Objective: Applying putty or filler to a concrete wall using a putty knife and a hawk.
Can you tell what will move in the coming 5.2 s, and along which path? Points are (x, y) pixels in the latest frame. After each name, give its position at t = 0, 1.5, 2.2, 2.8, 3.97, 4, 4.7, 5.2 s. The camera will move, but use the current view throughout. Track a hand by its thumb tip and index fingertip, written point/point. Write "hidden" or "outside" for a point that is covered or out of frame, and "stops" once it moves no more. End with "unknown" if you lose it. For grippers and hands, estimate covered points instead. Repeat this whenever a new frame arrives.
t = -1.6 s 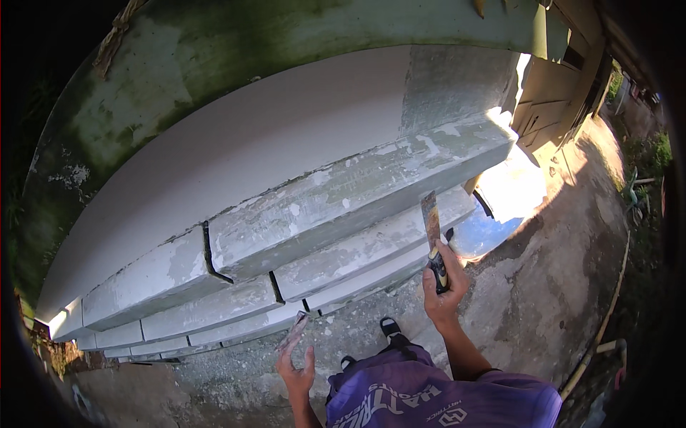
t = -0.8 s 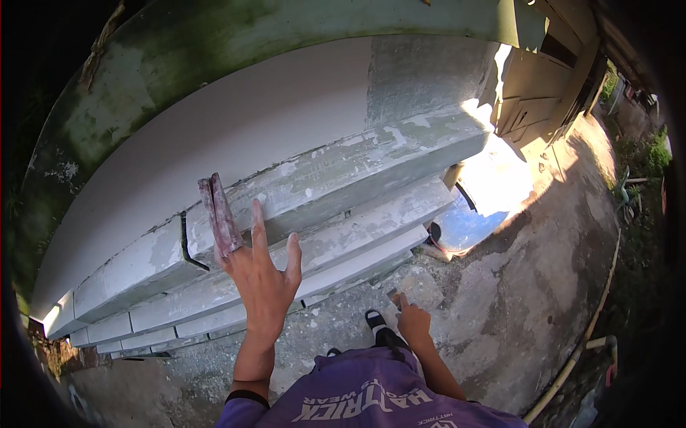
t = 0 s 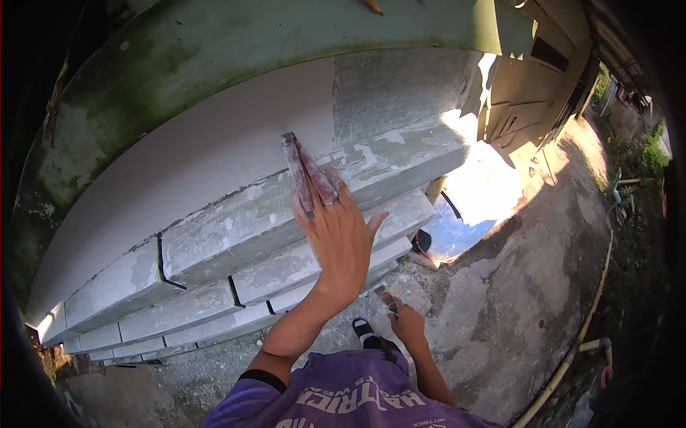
rusty putty knife with black and yellow handle: (390, 304) (393, 304) (361, 296) (353, 279) (414, 205) (414, 197) (411, 98) (410, 87)
putty-smeared reddish flat board: (307, 173) (353, 264) (277, 302) (234, 313) (226, 312) stops
left hand: (384, 210)/(331, 170) (376, 299)/(368, 290) (309, 325)/(300, 313) (266, 324)/(249, 310) (255, 321)/(235, 307) stops
right hand: (389, 317)/(396, 300) (393, 317)/(399, 303) (367, 313)/(371, 295) (359, 299)/(364, 278) (412, 236)/(424, 208) (412, 227)/(423, 200) (422, 121)/(426, 91) (420, 109)/(422, 77)

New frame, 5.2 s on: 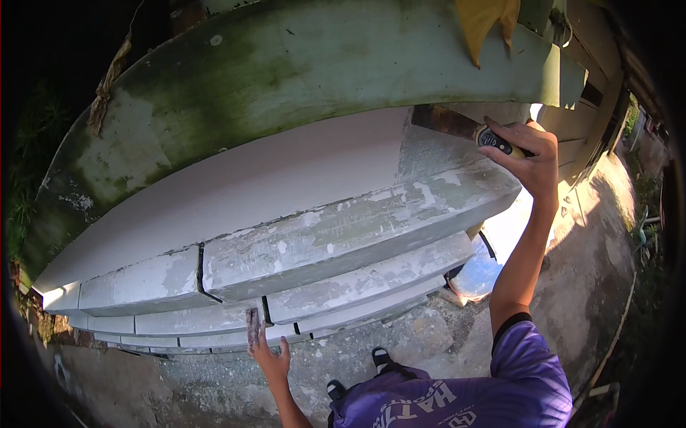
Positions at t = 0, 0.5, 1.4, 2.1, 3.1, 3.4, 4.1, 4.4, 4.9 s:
rusty putty knife with black and yellow handle: (472, 131) (462, 135) (463, 136) (452, 302) (479, 303) (489, 269) (446, 183) (434, 188) (427, 191)
putty-smeared reddish flat board: (253, 328) (251, 330) (253, 329) (248, 335) (232, 340) (215, 329) (167, 283) stops
left hand: (282, 341)/(262, 325) (281, 342)/(262, 326) (283, 342)/(263, 325) (293, 346)/(263, 325) (277, 352)/(247, 337) (261, 336)/(234, 326) (215, 288)/(205, 268) (218, 293)/(202, 271) (214, 296)/(202, 273)
right hand: (479, 153)/(484, 122) (475, 156)/(481, 124) (475, 159)/(485, 133) (448, 316)/(459, 299) (487, 342)/(493, 321) (485, 308)/(504, 288) (450, 218)/(461, 194) (427, 225)/(438, 205) (425, 226)/(434, 207)

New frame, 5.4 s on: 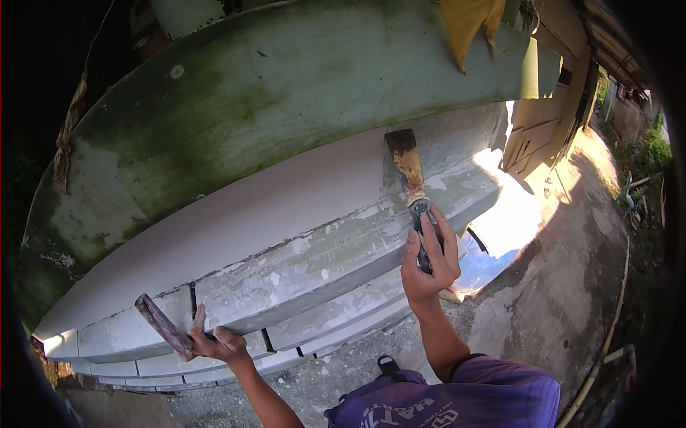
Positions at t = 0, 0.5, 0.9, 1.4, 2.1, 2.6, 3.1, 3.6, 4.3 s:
rusty putty knife with black and yellow handle: (416, 197) (415, 195) (417, 184) (430, 168) (417, 200) (414, 197) (415, 195) (417, 182) (438, 242)
right hand: (415, 233)/(424, 214) (414, 228)/(422, 210) (416, 216)/(423, 201) (425, 195)/(437, 176) (415, 230)/(425, 214) (414, 228)/(421, 214) (414, 224)/(421, 213) (415, 213)/(423, 202) (445, 268)/(451, 258)

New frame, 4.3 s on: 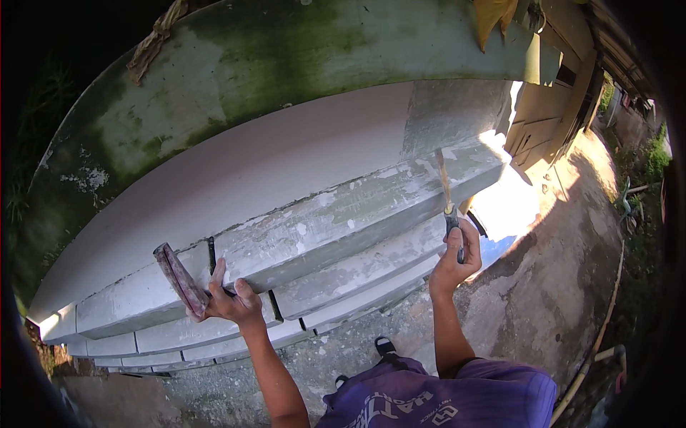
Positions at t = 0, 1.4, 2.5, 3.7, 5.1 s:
rusty putty knife with black and yellow handle: (449, 208) (448, 362) (489, 145) (481, 127) (498, 274)
putty-smeared reddish flat board: (181, 281) (192, 268) (179, 284) stops
left hand: (237, 278)/(220, 265) (249, 266)/(231, 252) (229, 285)/(215, 265) (226, 294)/(209, 277) (229, 286)/(211, 270)
right hand: (455, 232)/(460, 223) (457, 374)/(448, 374) (494, 168)/(504, 153) (483, 138)/(493, 123) (517, 298)/(519, 286)

